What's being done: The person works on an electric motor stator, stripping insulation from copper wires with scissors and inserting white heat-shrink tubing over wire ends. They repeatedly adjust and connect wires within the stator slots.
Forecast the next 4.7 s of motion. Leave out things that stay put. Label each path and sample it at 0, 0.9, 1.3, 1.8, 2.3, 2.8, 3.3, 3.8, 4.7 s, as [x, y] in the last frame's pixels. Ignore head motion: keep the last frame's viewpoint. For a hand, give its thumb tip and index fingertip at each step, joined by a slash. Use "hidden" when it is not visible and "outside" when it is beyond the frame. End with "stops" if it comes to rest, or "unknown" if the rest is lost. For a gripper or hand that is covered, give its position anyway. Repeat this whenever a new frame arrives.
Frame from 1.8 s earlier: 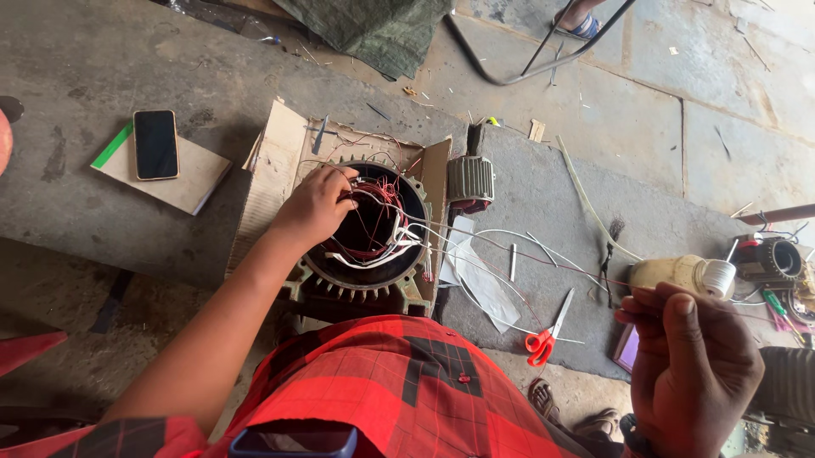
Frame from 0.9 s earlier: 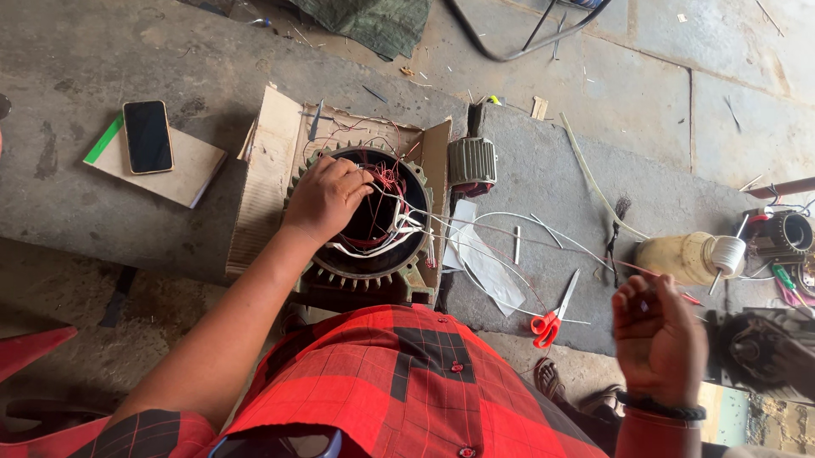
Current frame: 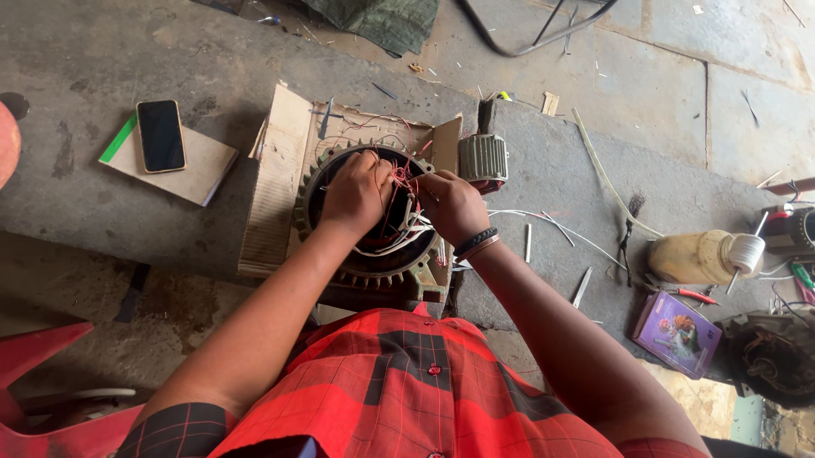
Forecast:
left hand: [392, 176]/[390, 169] [401, 181]/[391, 174] [392, 192]/[395, 181] [378, 212]/[409, 186] [385, 213]/[408, 190] [385, 218]/[408, 195] [392, 222]/[406, 199] [389, 221]/[413, 204] [406, 233]/[406, 204]
right hand: [417, 190]/[414, 182] [433, 220]/[429, 199] [426, 212]/[424, 198] [431, 197]/[430, 200] [428, 216]/[424, 210] [430, 216]/[423, 209] [438, 218]/[426, 206] [447, 224]/[434, 214] [429, 224]/[420, 212]

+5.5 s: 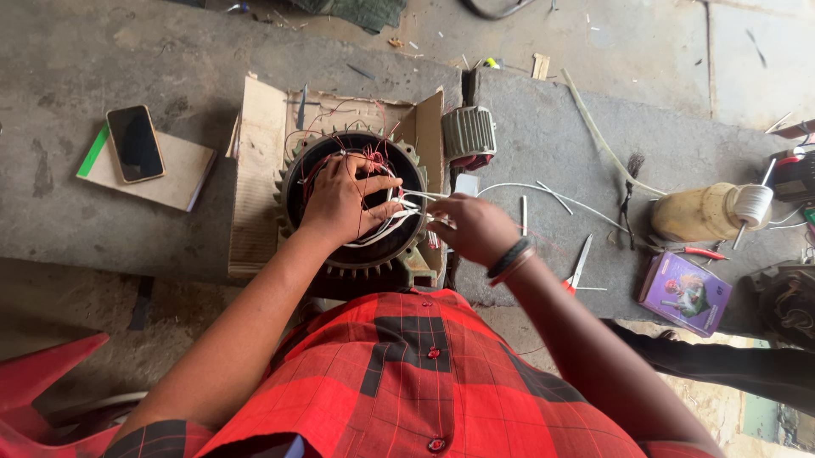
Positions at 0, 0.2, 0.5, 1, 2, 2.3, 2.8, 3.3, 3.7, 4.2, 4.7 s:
left hand: [399, 210]/[396, 183] [400, 209]/[397, 182] [401, 207]/[399, 182] [364, 203]/[371, 185] [351, 197]/[354, 189] [391, 193]/[394, 174] [406, 204]/[402, 188] [400, 198]/[396, 193] [402, 201]/[402, 193] [404, 207]/[403, 194] [354, 187]/[356, 182]
right hand: [429, 223]/[431, 212] [418, 222]/[419, 214] [420, 225]/[415, 211] [421, 204]/[417, 204] [434, 202]/[432, 198] [436, 202]/[434, 190] [444, 216]/[444, 226] [444, 193]/[444, 192] [435, 207]/[431, 204] [439, 215]/[437, 212] [521, 234]/[516, 226]

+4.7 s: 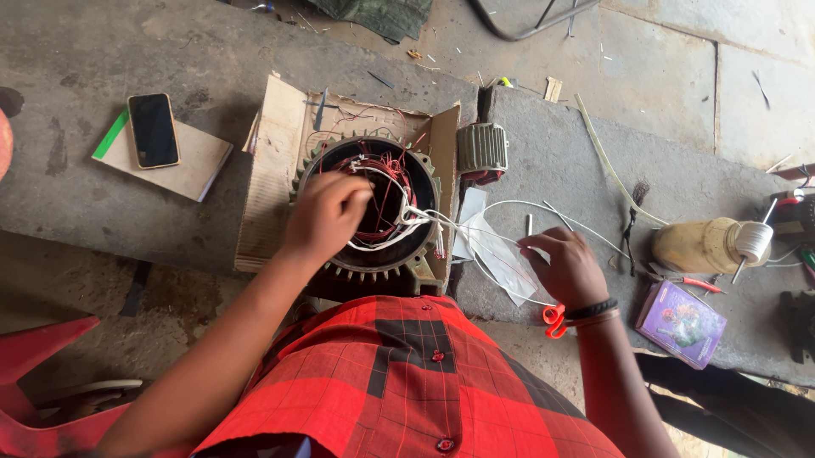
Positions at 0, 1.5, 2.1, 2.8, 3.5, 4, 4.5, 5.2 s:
bunch of white-sleeved copper lead wires: [418, 216] [446, 235] [415, 224] [412, 220] stops
left hand: [367, 191]/[370, 186] [449, 246]/[452, 214] [409, 301]/[402, 272] [409, 282]/[393, 259] [391, 294]/[364, 283] [391, 296]/[351, 295] [393, 296]/[355, 295] [413, 281]/[373, 289]
right hand: [524, 249]/[519, 242] [618, 252]/[611, 239] [497, 249]/[484, 236] [470, 231]/[459, 226] [442, 238]/[439, 226] [433, 199]/[431, 201] [422, 206]/[427, 213] [428, 194]/[434, 199]

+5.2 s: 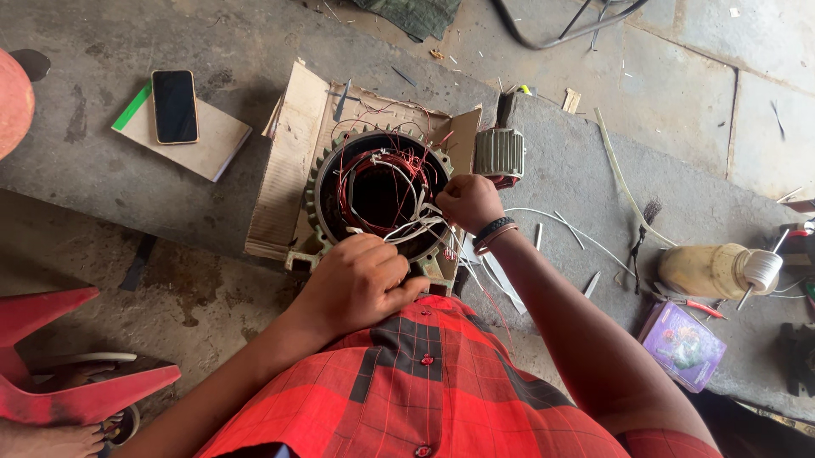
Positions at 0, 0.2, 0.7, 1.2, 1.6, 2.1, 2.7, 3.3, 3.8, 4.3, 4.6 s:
left hand: [424, 281]/[383, 286] [422, 249]/[392, 262] [417, 248]/[415, 245] [399, 238]/[401, 233] [414, 247]/[406, 232] [419, 215]/[412, 212] [417, 213]/[418, 205] [417, 218]/[422, 206] [418, 230]/[408, 219] [412, 216]/[408, 210] [412, 216]/[410, 213]
right hand: [440, 195]/[447, 201] [441, 174]/[442, 181] [499, 86]/[494, 93] [537, 103]/[532, 104] [531, 121]/[527, 121] [571, 131]/[563, 133] [427, 181]/[426, 186] [425, 186]/[425, 186] [431, 181]/[434, 180] [446, 164]/[452, 165] [449, 159]/[456, 157]

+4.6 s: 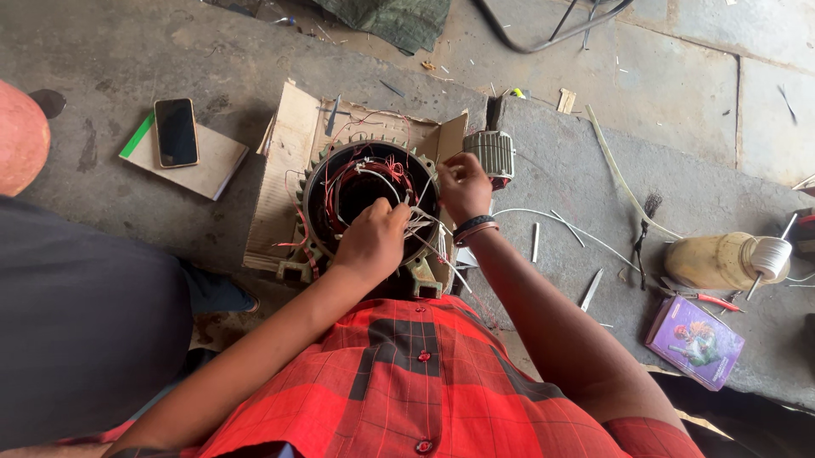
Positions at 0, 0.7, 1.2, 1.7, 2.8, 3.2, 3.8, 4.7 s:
bunch of white-sleeved copper lead wires: [419, 219] [423, 219] [421, 221] [416, 221] [421, 225] [417, 223] [432, 234] [432, 237]
left hand: [404, 223]/[402, 220] [415, 220]/[409, 221] [410, 225]/[409, 218] [403, 222]/[405, 206] [408, 217]/[409, 209] [401, 209]/[402, 207] [424, 222]/[427, 212] [415, 232]/[421, 225]
right hand: [439, 165]/[446, 163] [460, 157]/[466, 157] [446, 176]/[443, 174] [433, 177]/[436, 174] [405, 132]/[410, 128] [496, 173]/[496, 172] [498, 211]/[488, 204] [623, 302]/[606, 295]

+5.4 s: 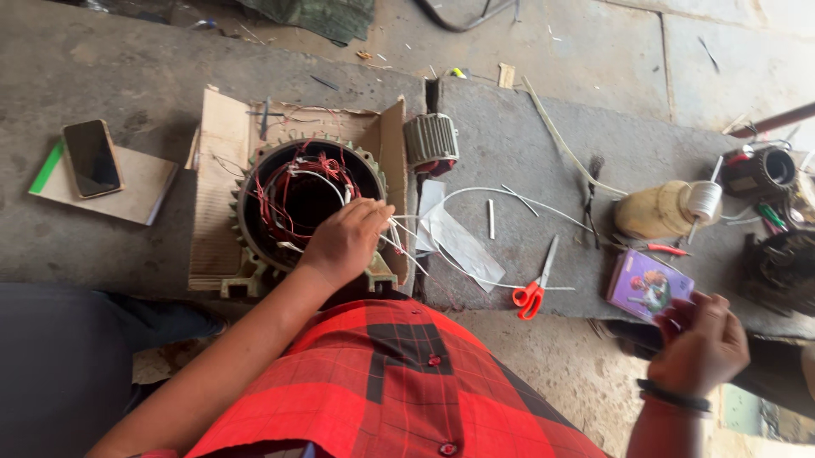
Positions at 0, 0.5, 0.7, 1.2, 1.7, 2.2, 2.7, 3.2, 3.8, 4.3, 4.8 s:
bunch of white-sleeved copper lead wires: [397, 224] [376, 214] [376, 214] [376, 210] [378, 212] [380, 212] [378, 210] [382, 215] [386, 222] [383, 222] [376, 218]
left hand: [385, 226]/[387, 210] [301, 270]/[307, 260] [267, 242]/[270, 233] [369, 191]/[355, 188] [375, 195]/[355, 181] [368, 178]/[353, 186] [367, 181]/[355, 187] [375, 188]/[350, 194] [371, 195]/[353, 202] [365, 190]/[349, 200] [366, 188]/[350, 195]
right hand: [719, 300]/[697, 300] [471, 252]/[469, 245] [437, 221]/[434, 209] [403, 213]/[392, 203] [386, 184]/[385, 177] [381, 178]/[384, 171] [389, 213]/[379, 199] [410, 216]/[402, 208] [423, 236]/[416, 235] [434, 238]/[420, 235] [409, 227]/[400, 221]

